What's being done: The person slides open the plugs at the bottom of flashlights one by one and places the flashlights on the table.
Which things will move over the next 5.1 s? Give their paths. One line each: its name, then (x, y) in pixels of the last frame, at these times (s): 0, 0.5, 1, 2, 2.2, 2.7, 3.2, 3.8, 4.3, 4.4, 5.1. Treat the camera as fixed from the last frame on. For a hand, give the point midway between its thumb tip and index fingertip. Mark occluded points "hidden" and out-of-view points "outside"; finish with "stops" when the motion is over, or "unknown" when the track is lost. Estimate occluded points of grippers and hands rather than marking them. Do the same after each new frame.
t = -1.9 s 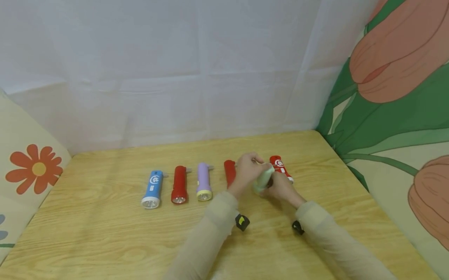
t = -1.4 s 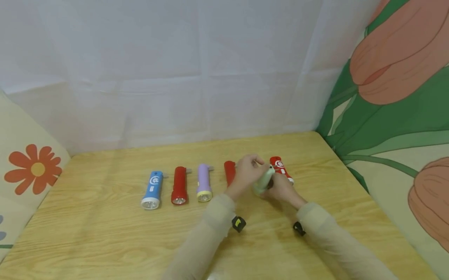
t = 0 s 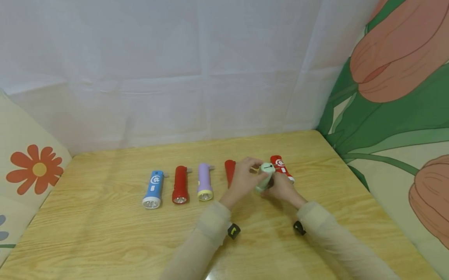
left hand: (269, 170) (267, 168) (265, 165) (262, 162) (261, 161) (260, 161) (259, 161) (259, 160) (256, 160) stops

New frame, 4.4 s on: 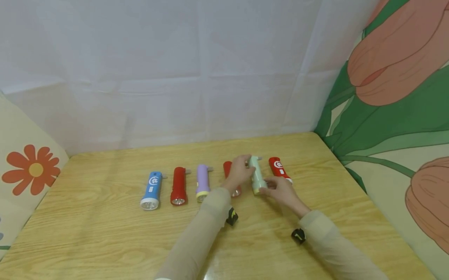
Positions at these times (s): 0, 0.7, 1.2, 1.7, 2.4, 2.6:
right hand: (264, 187) (263, 185) (263, 185) (265, 185) (281, 184) unknown

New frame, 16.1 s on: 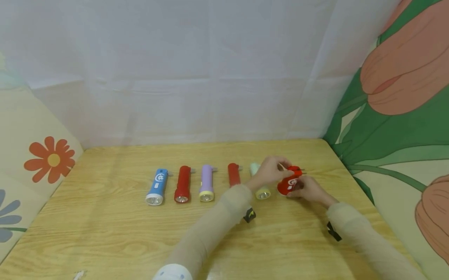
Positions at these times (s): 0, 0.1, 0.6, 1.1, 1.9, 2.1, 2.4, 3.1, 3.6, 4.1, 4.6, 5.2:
left hand: (297, 172) (297, 172) (297, 171) (296, 169) (294, 165) (294, 165) (295, 165) (291, 166) (288, 166) (286, 167) (285, 169) (284, 173)

